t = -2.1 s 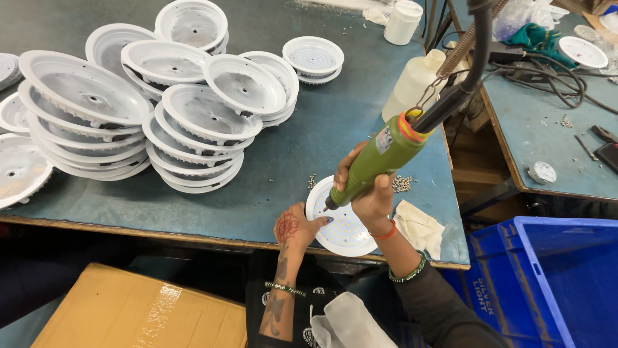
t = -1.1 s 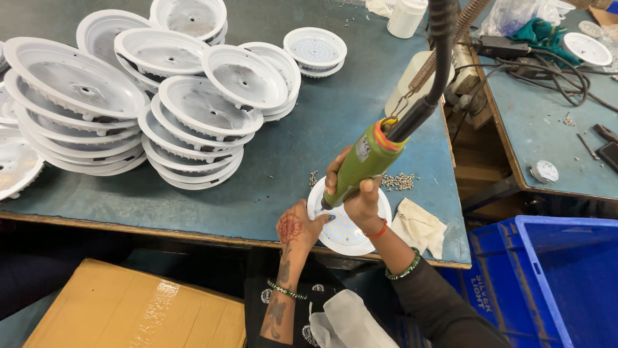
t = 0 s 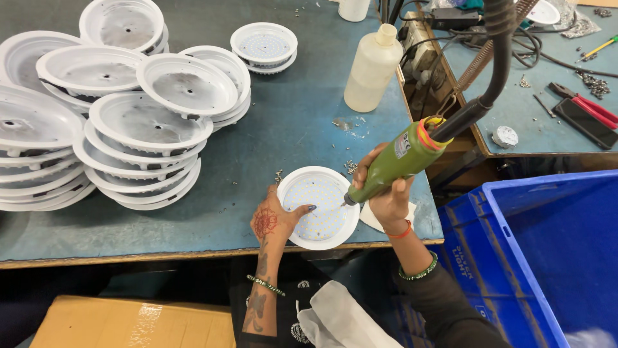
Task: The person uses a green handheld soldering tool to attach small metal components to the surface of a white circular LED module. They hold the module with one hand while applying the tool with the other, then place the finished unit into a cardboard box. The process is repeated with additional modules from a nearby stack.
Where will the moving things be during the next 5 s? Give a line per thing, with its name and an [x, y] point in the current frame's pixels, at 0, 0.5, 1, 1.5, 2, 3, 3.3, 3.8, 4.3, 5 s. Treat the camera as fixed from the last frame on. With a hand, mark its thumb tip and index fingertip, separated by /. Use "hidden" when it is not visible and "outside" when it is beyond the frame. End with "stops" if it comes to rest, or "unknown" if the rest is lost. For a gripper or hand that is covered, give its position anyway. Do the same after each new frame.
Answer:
green electric screwdriver: [398, 161] [392, 169] [385, 166] [391, 164] [394, 163] [395, 164] [394, 165] [402, 169] [424, 149] [420, 155]
left hand: [314, 209]/[281, 191] [315, 209]/[284, 190] [314, 208]/[282, 190] [313, 208]/[282, 190] [311, 206]/[282, 192] [314, 196]/[291, 190] [314, 195]/[291, 189] [314, 195]/[291, 190] [285, 182]/[275, 181] [236, 185]/[232, 183]
right hand: [402, 184]/[375, 156] [396, 191]/[370, 163] [390, 189]/[365, 160] [394, 183]/[371, 158] [395, 185]/[371, 159] [397, 188]/[370, 162] [399, 189]/[370, 161] [404, 191]/[376, 166] [432, 176]/[393, 151] [430, 182]/[386, 155]

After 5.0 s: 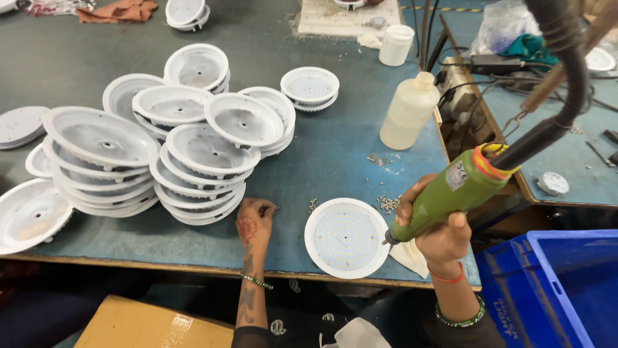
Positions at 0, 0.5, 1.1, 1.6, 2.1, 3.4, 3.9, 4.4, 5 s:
green electric screwdriver: [452, 192] [449, 194] [435, 192] [435, 194] [436, 187] [412, 167] [396, 164] [386, 165] [377, 164]
left hand: [274, 208]/[271, 206] [293, 222]/[293, 212] [351, 250]/[351, 244] [354, 256]/[356, 236] [353, 253]/[346, 224] [314, 216]/[305, 209] [343, 227]/[319, 220] [343, 225]/[319, 215] [342, 223]/[323, 216]
right hand: [462, 219]/[418, 190] [468, 217]/[417, 190] [458, 218]/[400, 189] [455, 218]/[400, 191] [458, 216]/[400, 188] [425, 188]/[393, 161] [403, 183]/[376, 162] [393, 180]/[367, 161] [382, 178]/[358, 167]

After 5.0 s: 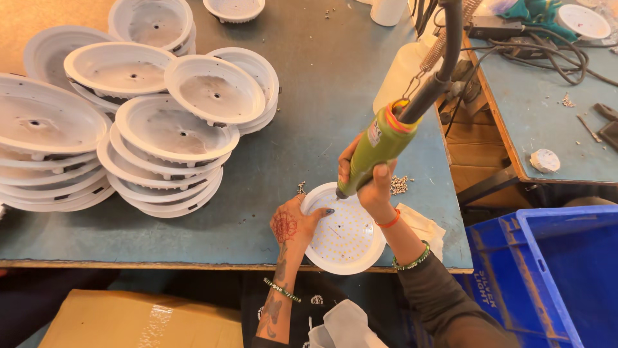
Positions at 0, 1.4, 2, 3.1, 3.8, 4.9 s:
green electric screwdriver: [377, 150] [439, 170] [438, 177] [436, 222] [420, 233] [379, 193]
left hand: [333, 210]/[311, 202] [333, 204]/[315, 197] [337, 207]/[318, 203] [330, 216]/[316, 203] [317, 204]/[313, 196] [311, 204]/[311, 198]
right hand: [384, 169]/[353, 152] [449, 193]/[412, 166] [449, 200]/[412, 174] [450, 256]/[400, 216] [433, 262]/[386, 226] [391, 220]/[351, 187]

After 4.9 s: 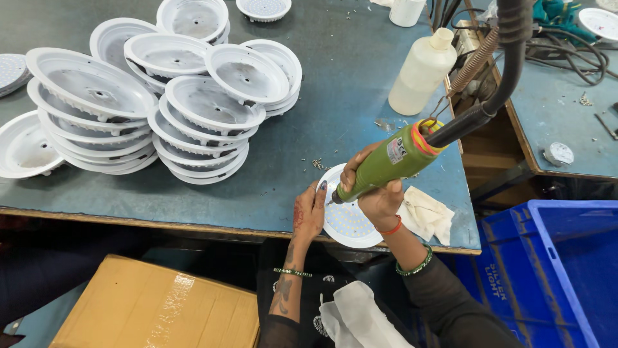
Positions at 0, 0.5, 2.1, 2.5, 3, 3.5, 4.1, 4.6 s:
green electric screwdriver: [388, 162] [384, 160] [531, 45] [477, 82] hidden hidden [582, 20] outside
white circular LED module: [355, 206] [355, 205] [338, 150] [342, 51] [339, 21] stops
white circular LED module: [264, 7] [264, 7] [264, 7] [264, 7] [264, 7] [269, 14] [354, 75] [358, 227]
left hand: [324, 185]/[324, 181] [325, 184]/[324, 181] [301, 135]/[312, 144] [339, 74]/[313, 58] [303, 37]/[280, 24] [292, 49]/[285, 44] [334, 114]/[342, 111] [353, 263]/[349, 264]
right hand: [399, 184]/[363, 160] [401, 184]/[362, 161] [530, 104]/[471, 98] [514, 120]/[471, 107] unknown

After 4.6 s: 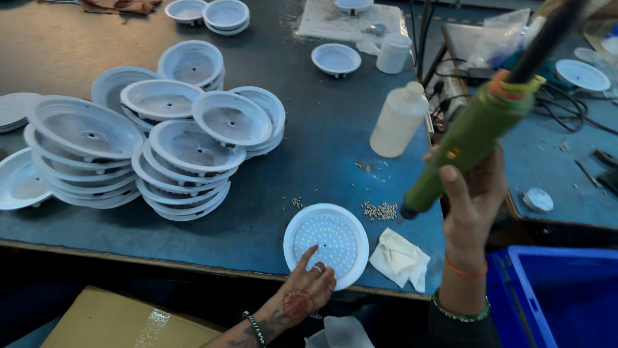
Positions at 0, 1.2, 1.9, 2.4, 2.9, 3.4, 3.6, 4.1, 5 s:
green electric screwdriver: [468, 140] [410, 126] [410, 126] [410, 126] [373, 105] [404, 185] [415, 188] [430, 191] [426, 194]
white circular LED module: [325, 246] [226, 283] [243, 270] [327, 248] [335, 237] stops
pile of small screws: [380, 211] [310, 190] [291, 192] stops
white cloth rag: [400, 259] [400, 259] [313, 229] [375, 219] stops
left hand: [330, 281]/[327, 282] [194, 291]/[193, 283] [210, 281]/[209, 273] [296, 245]/[297, 247] [280, 216]/[279, 215] [285, 215]/[284, 215] [276, 214]/[275, 212] [336, 249]/[337, 241] [338, 254]/[336, 247]
right hand: [449, 168]/[456, 142] [291, 185]/[318, 166] [329, 236]/[317, 220] [393, 206]/[394, 179] [362, 139]/[376, 109] [404, 204]/[395, 169] [413, 212]/[399, 174] [441, 223]/[398, 180] [442, 228]/[389, 188]

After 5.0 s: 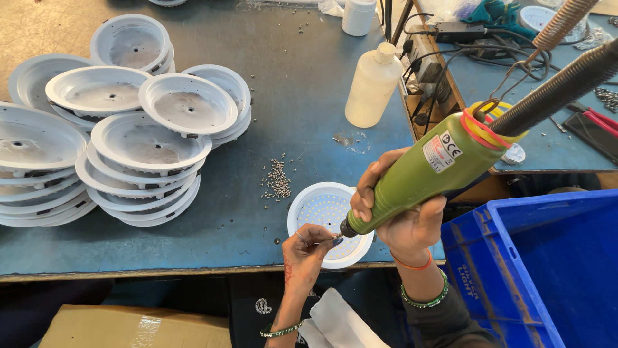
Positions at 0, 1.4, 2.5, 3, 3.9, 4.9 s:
green electric screwdriver: [427, 172] [445, 169] [379, 88] stops
white circular LED module: [330, 224] [333, 225] [316, 230] [315, 232] [324, 232] [313, 234]
left hand: [332, 241]/[329, 234] [356, 275]/[339, 225] [282, 222]/[280, 212] [284, 224]/[282, 214] [284, 224]/[284, 215] [277, 225]/[279, 217]
right hand: [449, 207]/[386, 169] [456, 197]/[404, 161] [329, 263]/[304, 243] [325, 268]/[304, 241] [329, 256]/[308, 236] [317, 265]/[297, 240]

